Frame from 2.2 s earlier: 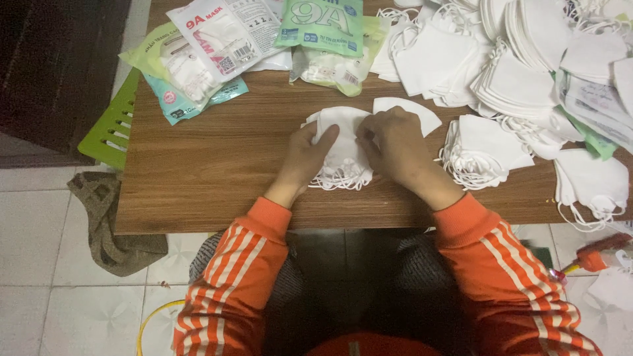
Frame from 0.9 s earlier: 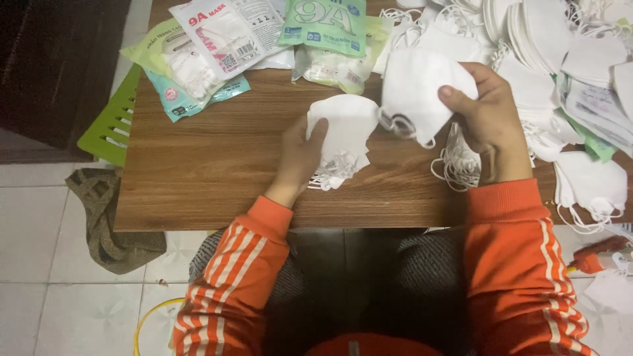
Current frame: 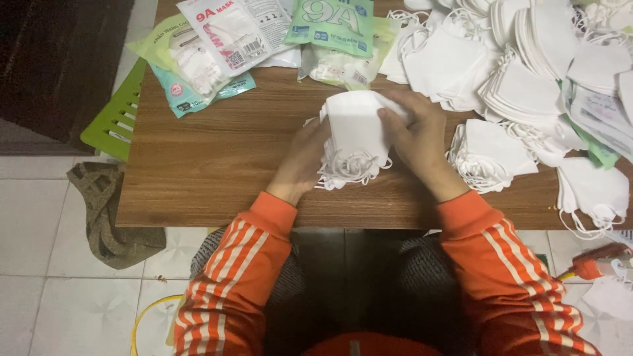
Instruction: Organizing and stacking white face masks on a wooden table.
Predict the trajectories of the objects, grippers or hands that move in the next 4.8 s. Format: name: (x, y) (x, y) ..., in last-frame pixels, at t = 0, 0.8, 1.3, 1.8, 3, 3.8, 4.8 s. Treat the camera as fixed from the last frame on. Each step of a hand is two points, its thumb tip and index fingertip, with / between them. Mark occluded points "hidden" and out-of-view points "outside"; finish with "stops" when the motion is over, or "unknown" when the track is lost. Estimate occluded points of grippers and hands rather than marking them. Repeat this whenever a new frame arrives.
stack of white face masks: (348, 136) (345, 136) (353, 139) (301, 98) (339, 133) (338, 134) (334, 132)
white face mask: (361, 124) (389, 102) (359, 134) hidden hidden hidden hidden
small pile of white masks: hidden hidden hidden (335, 151) (410, 129) (414, 141) (414, 141)
white face mask: hidden hidden hidden hidden (410, 118) (407, 122) (417, 100)
left hand: (337, 112)/(350, 110) (331, 115)/(341, 111) (332, 111)/(342, 110) (285, 100)/(248, 70) (324, 114)/(319, 106) stops
right hand: (378, 110)/(379, 95) (422, 90)/(423, 83) (378, 117)/(378, 114) (368, 119)/(361, 111) (412, 124)/(434, 93) (420, 125)/(429, 94) (428, 94)/(438, 84)

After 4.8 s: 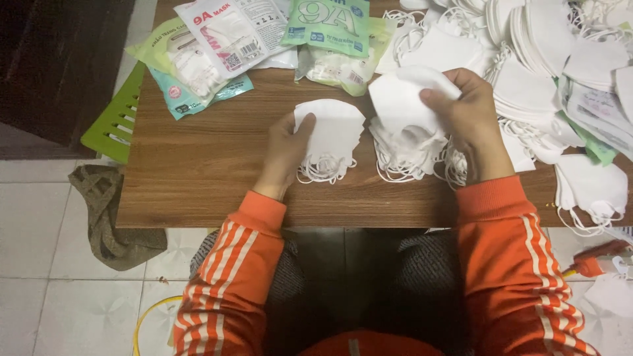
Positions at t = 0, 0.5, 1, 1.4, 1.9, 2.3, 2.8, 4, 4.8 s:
stack of white face masks: (328, 133) (332, 139) (338, 140) (336, 135) (331, 141) (345, 137) (329, 123) (341, 137) (329, 125)
white face mask: (410, 101) (383, 111) (359, 119) (388, 92) (371, 106) (350, 124) hidden hidden hidden
white face mask: hidden hidden hidden hidden hidden hidden (398, 123) (347, 125) hidden
left hand: (318, 113)/(317, 111) (323, 113)/(328, 112) (315, 101)/(338, 109) (314, 111)/(327, 118) (314, 115)/(325, 122) (323, 109)/(335, 114) (308, 102)/(311, 104) (327, 112)/(327, 111) (314, 110)/(309, 106)
right hand: (422, 95)/(431, 85) (388, 104)/(392, 96) (366, 112)/(370, 107) (398, 87)/(405, 83) (387, 98)/(400, 91) (358, 121)/(367, 111) (407, 127)/(426, 98) (364, 116)/(372, 118) (407, 133)/(424, 100)

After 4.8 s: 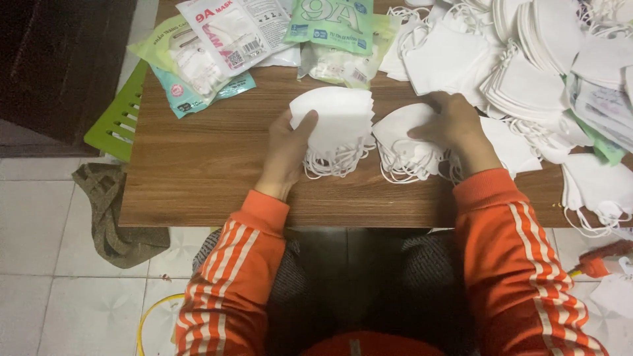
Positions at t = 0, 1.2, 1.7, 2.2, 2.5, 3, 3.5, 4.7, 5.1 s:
stack of white face masks: (333, 124) (333, 131) (334, 127) (337, 135) (339, 135) (340, 134) (354, 155) (360, 138) (360, 138)
white face mask: (403, 126) (332, 112) hidden hidden hidden hidden hidden hidden hidden
left hand: (318, 109)/(313, 104) (317, 118)/(300, 100) (304, 93)/(308, 107) (306, 83)/(331, 110) (303, 84)/(330, 100) (314, 92)/(314, 101) (368, 170)/(356, 120) (338, 114)/(346, 111) (338, 113)/(346, 110)
right hand: (412, 132)/(430, 98) (368, 146)/(355, 93) (344, 138)/(350, 124) (349, 144)/(352, 129) (340, 157)/(351, 130) (344, 148)/(351, 126) (362, 169)/(359, 141) (396, 121)/(393, 107) (398, 118)/(391, 106)

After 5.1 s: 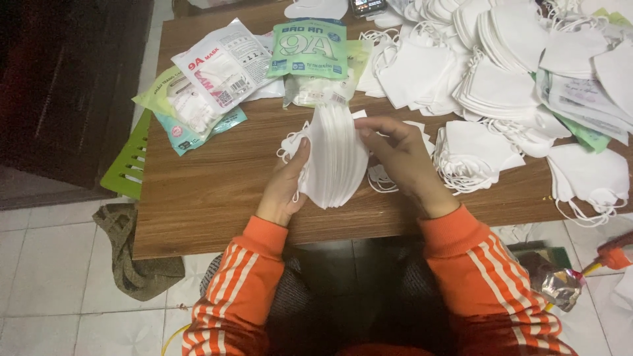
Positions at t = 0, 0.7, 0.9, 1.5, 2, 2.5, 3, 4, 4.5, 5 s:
stack of white face masks: (332, 155) (332, 156) (332, 156) (334, 156) (333, 155) (333, 156) (334, 157) (337, 158) (341, 158) (446, 69)
left hand: (309, 136)/(319, 132) (311, 133)/(323, 129) (311, 133)/(324, 129) (311, 137)/(320, 133) (312, 135)/(323, 133) (312, 135)/(322, 134) (313, 137)/(323, 135) (315, 139)/(324, 137) (318, 132)/(322, 131) (333, 158)/(322, 142)
right hand: (362, 134)/(355, 124) (355, 143)/(351, 126) (355, 139)/(352, 118) (356, 134)/(354, 105) (351, 141)/(351, 113) (349, 139)/(347, 123) (347, 141)/(343, 119) (353, 137)/(343, 115) (345, 151)/(361, 101) (443, 97)/(501, 52)

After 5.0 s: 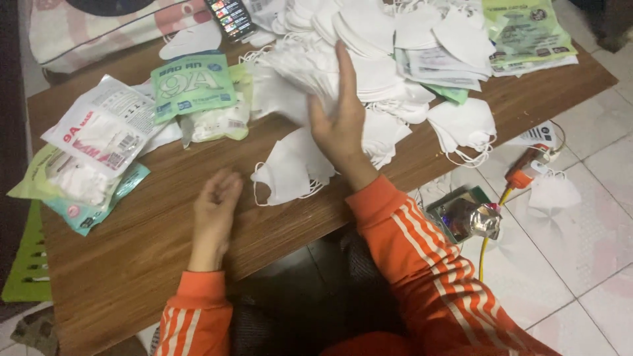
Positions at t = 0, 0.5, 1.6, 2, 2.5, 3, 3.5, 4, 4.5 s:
stack of white face masks: (302, 74) (217, 174) (183, 156) (160, 153) (177, 146) (82, 187) outside (244, 143) (251, 161)
yellow-green mask bag: (524, 30) (524, 30) (524, 30) (521, 24) (524, 22) (455, 19) (176, 263) (169, 255) (198, 238)
mint green mask bag with blue edge: hidden hidden hidden hidden hidden hidden (201, 259) (190, 246) (190, 246)
left hand: (241, 183)/(228, 170) (226, 179)/(191, 163) (207, 182)/(184, 167) (195, 175)/(168, 156) (207, 165)/(190, 151) (129, 192)/(119, 196) (42, 248)/(40, 248) (228, 202)/(217, 188) (242, 204)/(228, 197)
right hand: (312, 98)/(337, 48) (250, 173)/(243, 140) (394, 69)/(391, 55) (521, 61)/(529, 50) (513, 65)/(517, 62) (419, 8)/outside (156, 217)/(162, 183) (236, 145)/(253, 120) (240, 160)/(245, 137)

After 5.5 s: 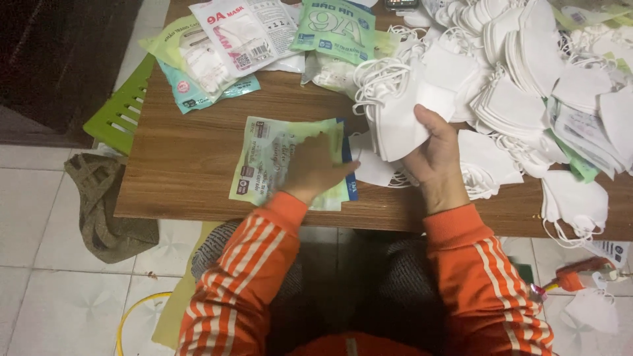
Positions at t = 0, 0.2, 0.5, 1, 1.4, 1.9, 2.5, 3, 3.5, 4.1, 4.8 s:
stack of white face masks: (404, 111) (403, 110) (406, 111) (344, 151) (345, 152) (320, 143) (340, 151) (272, 2) (264, 30) stops
white face mask: (373, 166) (373, 166) (373, 166) (373, 166) (373, 166) (373, 166) (373, 166) (373, 166) (373, 166) (381, 151) (341, 134)
yellow-green mask bag: (287, 161) (285, 160) (280, 158) (282, 143) (304, 128) (337, 138) (360, 154) outside (267, 24) stops
mint green mask bag with blue edge: (321, 166) (321, 166) (321, 166) (321, 166) (321, 166) (321, 166) (321, 166) (321, 166) (321, 166) (251, 146) (247, 147)
left hand: (351, 161)/(328, 147) (339, 163)/(327, 148) (324, 157)/(319, 138) (331, 136)/(321, 129) (336, 152)/(334, 136) (386, 180)/(386, 152) (348, 147)/(327, 128) (247, 64)/(260, 5) (330, 127)/(335, 114) (319, 156)/(318, 136) (326, 118)/(331, 119)
right hand: (411, 107)/(401, 91) (412, 108)/(401, 91) (418, 105)/(402, 85) (352, 147)/(349, 134) (341, 150)/(352, 130) (341, 147)/(340, 135) (375, 140)/(375, 123) (399, 129)/(401, 110) (416, 139)/(411, 122) (400, 140)/(396, 127) (403, 146)/(408, 119)

